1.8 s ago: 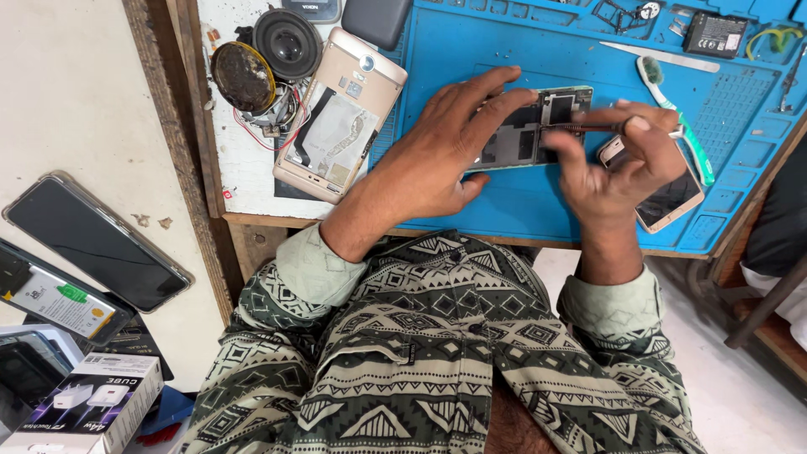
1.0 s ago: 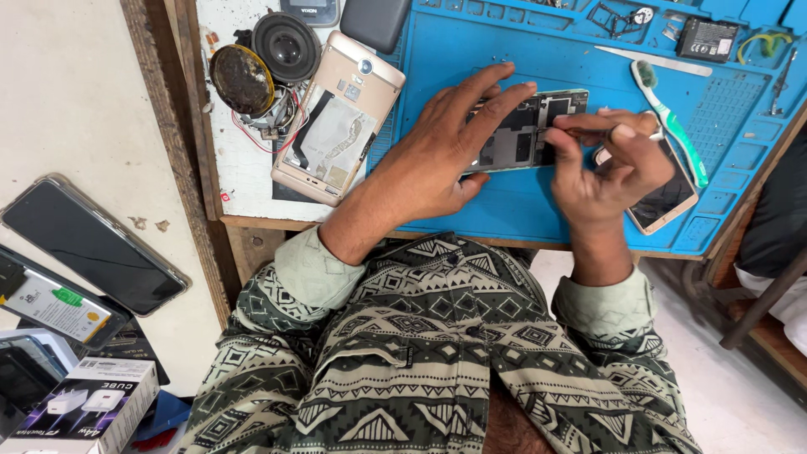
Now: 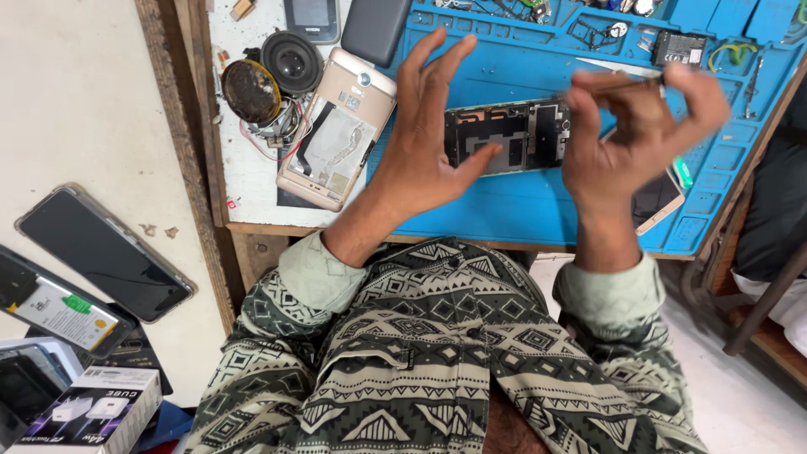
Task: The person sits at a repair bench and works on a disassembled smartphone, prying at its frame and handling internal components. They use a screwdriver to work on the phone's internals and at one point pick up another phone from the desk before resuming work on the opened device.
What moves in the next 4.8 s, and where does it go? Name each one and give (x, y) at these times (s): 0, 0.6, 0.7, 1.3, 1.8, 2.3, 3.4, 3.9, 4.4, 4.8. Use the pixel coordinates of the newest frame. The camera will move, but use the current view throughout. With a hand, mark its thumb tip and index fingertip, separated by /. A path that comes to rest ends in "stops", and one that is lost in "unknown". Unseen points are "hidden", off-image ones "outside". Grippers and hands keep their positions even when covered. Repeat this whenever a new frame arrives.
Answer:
copper precision screwdriver: (610, 87) (572, 57) (564, 72) (562, 90) (557, 104) (551, 107) (558, 113) (627, 168) (616, 174) (613, 170)
left hand: (496, 151)/(467, 51) (491, 137)/(480, 73) (491, 135)/(483, 89) (489, 129)/(484, 116) (489, 128)/(485, 118) (490, 128)/(486, 118) (499, 143)/(496, 116) (496, 186)/(516, 114) (497, 185)/(512, 121) (495, 188)/(516, 124)
right hand: (550, 99)/(633, 81) (534, 62)/(612, 35) (538, 63)/(616, 33) (540, 89)/(618, 66) (532, 108)/(613, 87) (523, 112)/(604, 94) (546, 127)/(626, 113) (612, 154)/(686, 169) (594, 171)/(660, 184) (574, 175)/(642, 179)

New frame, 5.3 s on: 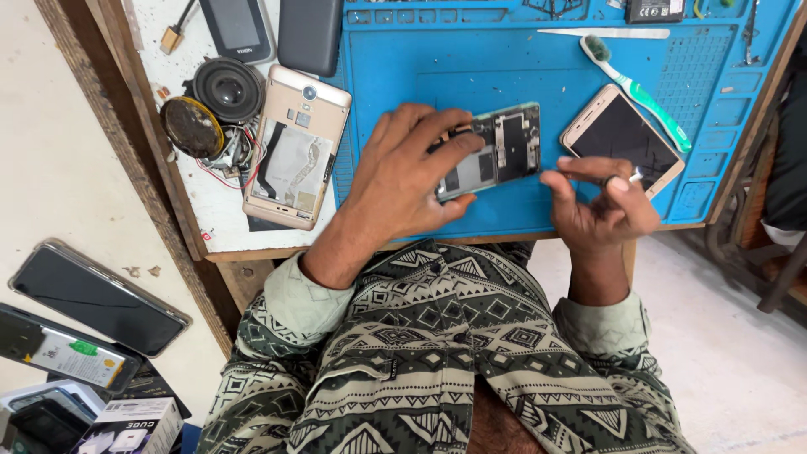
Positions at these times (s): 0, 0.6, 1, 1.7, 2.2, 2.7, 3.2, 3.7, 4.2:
copper precision screwdriver: (583, 177) (572, 170) (587, 166) (578, 165) (578, 165) (580, 163) (587, 166) (488, 30) (467, 31)
opened smartphone with exposed internals: (474, 154) (481, 134) (480, 133) (478, 135) (476, 136) (475, 136) (476, 137) (454, 149) (454, 149)
left hand: (462, 196)/(474, 142) (466, 178)/(473, 126) (465, 180)/(474, 125) (463, 181)/(476, 110) (463, 181)/(475, 110) (463, 181)/(476, 113) (463, 185)/(475, 117) (453, 164)/(440, 138) (393, 117)/(390, 94)
right hand: (537, 172)/(613, 181) (544, 169)/(598, 176) (546, 177)/(618, 176) (547, 170)/(623, 166) (552, 167)/(627, 167) (554, 176)/(624, 170) (567, 147)/(646, 147) (484, 70)/(541, 42) (452, 43)/outside

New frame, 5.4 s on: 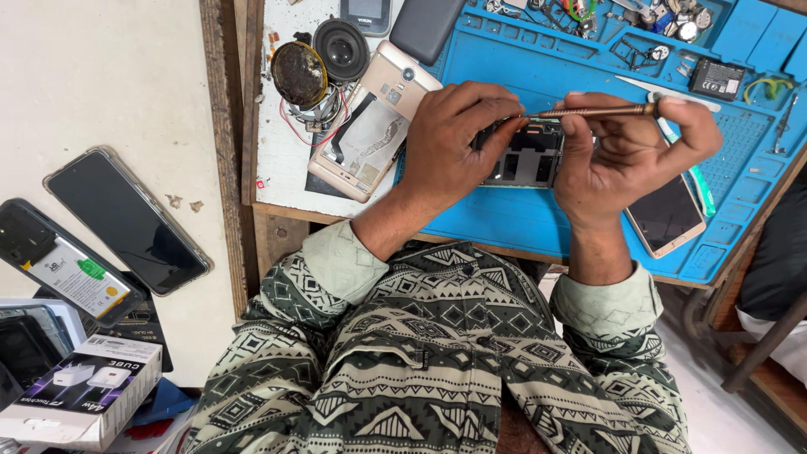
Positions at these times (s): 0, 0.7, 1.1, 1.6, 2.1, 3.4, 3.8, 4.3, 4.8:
copper precision screwdriver: (595, 112) (587, 121) (633, 134) (675, 173) (658, 174) (653, 169) (641, 167) (644, 168) (655, 166)
left hand: (520, 125)/(517, 111) (523, 132)/(521, 115) (489, 198)/(496, 116) (504, 204)/(531, 127) (506, 200)/(528, 125) (504, 199)/(523, 132) stops
right hand: (568, 116)/(651, 104) (562, 127)/(643, 120) (602, 138)/(695, 136) (654, 165)/(733, 180) (637, 171)/(711, 183) (605, 178)/(703, 171) (618, 164)/(697, 171) (612, 174)/(684, 176) (616, 171)/(706, 167)

